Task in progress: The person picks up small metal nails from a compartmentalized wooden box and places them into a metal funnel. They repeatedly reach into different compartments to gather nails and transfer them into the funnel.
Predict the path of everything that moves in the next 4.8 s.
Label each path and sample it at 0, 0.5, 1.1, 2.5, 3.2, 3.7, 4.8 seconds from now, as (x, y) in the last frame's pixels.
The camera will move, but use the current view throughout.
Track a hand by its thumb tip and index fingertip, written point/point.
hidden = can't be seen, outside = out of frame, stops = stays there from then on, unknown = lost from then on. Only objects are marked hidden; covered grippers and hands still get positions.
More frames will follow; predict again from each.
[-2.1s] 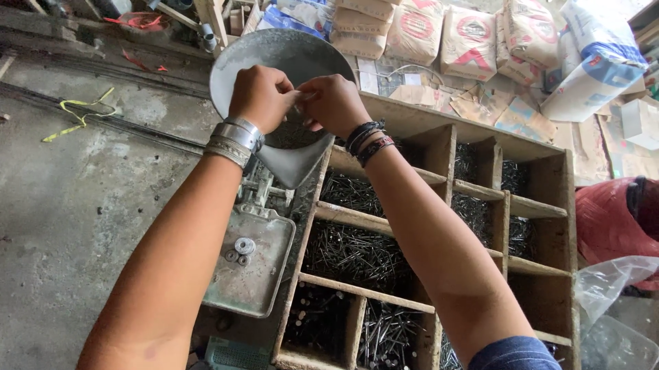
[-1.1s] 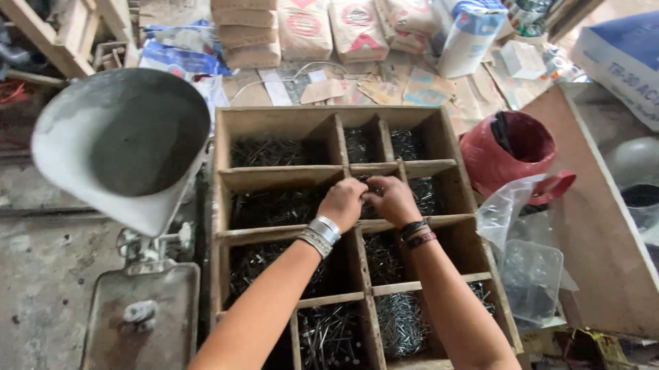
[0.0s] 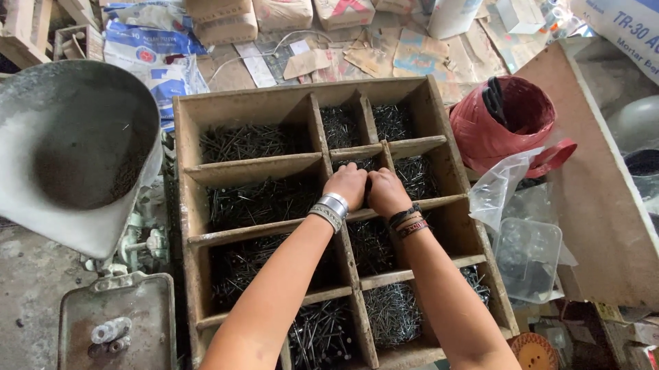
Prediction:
handful of small metal nails: (368, 181) (367, 181) (367, 182) (368, 182) (368, 177) (366, 172) (359, 156)
left hand: (359, 185)/(359, 183) (365, 180)/(359, 183) (357, 180)/(362, 181) (357, 178)/(368, 184) (368, 173)/(370, 167) (368, 170)/(370, 163) (370, 140)/(367, 136)
right hand: (372, 191)/(369, 188) (368, 191)/(370, 187) (372, 182)/(368, 174) (373, 186)/(369, 176) (371, 185)/(370, 170) (361, 186)/(366, 173) (357, 188)/(368, 165)

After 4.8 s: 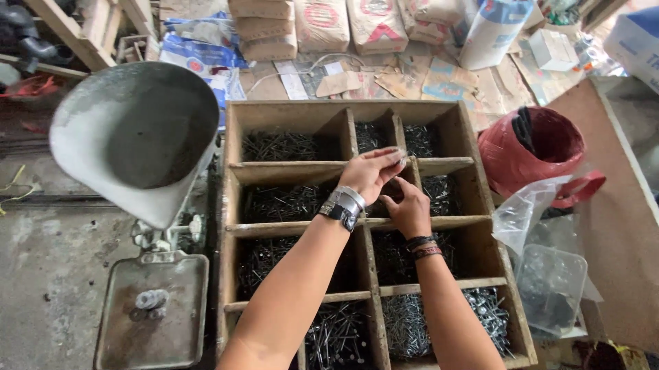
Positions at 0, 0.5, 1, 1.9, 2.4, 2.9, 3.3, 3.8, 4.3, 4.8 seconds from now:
handful of small metal nails: (387, 166) (168, 86) (125, 100) (130, 115) (119, 124) (136, 124) (137, 125) (137, 129) (141, 135) (134, 131)
left hand: (399, 152)/(397, 149) (165, 56)/(167, 53) (123, 92)/(117, 95) (118, 111)/(119, 103) (118, 107)/(123, 109) (137, 111)/(147, 108) (139, 121)/(148, 114) (140, 113)/(145, 115) (140, 123)/(145, 121) (136, 112)/(135, 114)
right hand: (381, 198)/(394, 178) (380, 196)/(394, 178) (378, 195)/(393, 180) (380, 194)/(383, 188) (382, 191)/(383, 188) (386, 188)/(384, 182) stops

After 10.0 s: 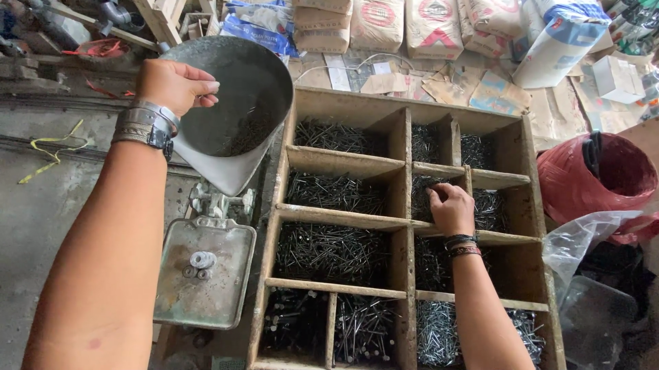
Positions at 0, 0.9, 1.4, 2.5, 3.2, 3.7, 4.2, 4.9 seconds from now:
handful of small metal nails: (202, 96) (201, 93) (205, 95) (210, 98) (209, 95) (215, 94) (216, 93) hidden
left hand: (219, 85)/(213, 85) (208, 83)/(212, 80) (214, 89)/(210, 82) (214, 92)/(215, 81) (214, 88)/(217, 81) (211, 93)/(230, 89) (219, 83)/(226, 82) (212, 93)/(236, 92)

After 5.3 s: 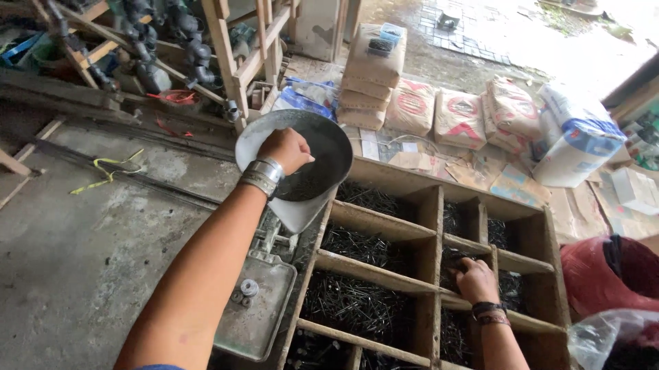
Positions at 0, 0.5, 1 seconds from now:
left hand: (314, 159)/(309, 159) (418, 199)/(422, 197) (457, 276)/(454, 279)
right hand: (454, 271)/(460, 261) (459, 278)/(463, 267) (472, 290)/(468, 285)

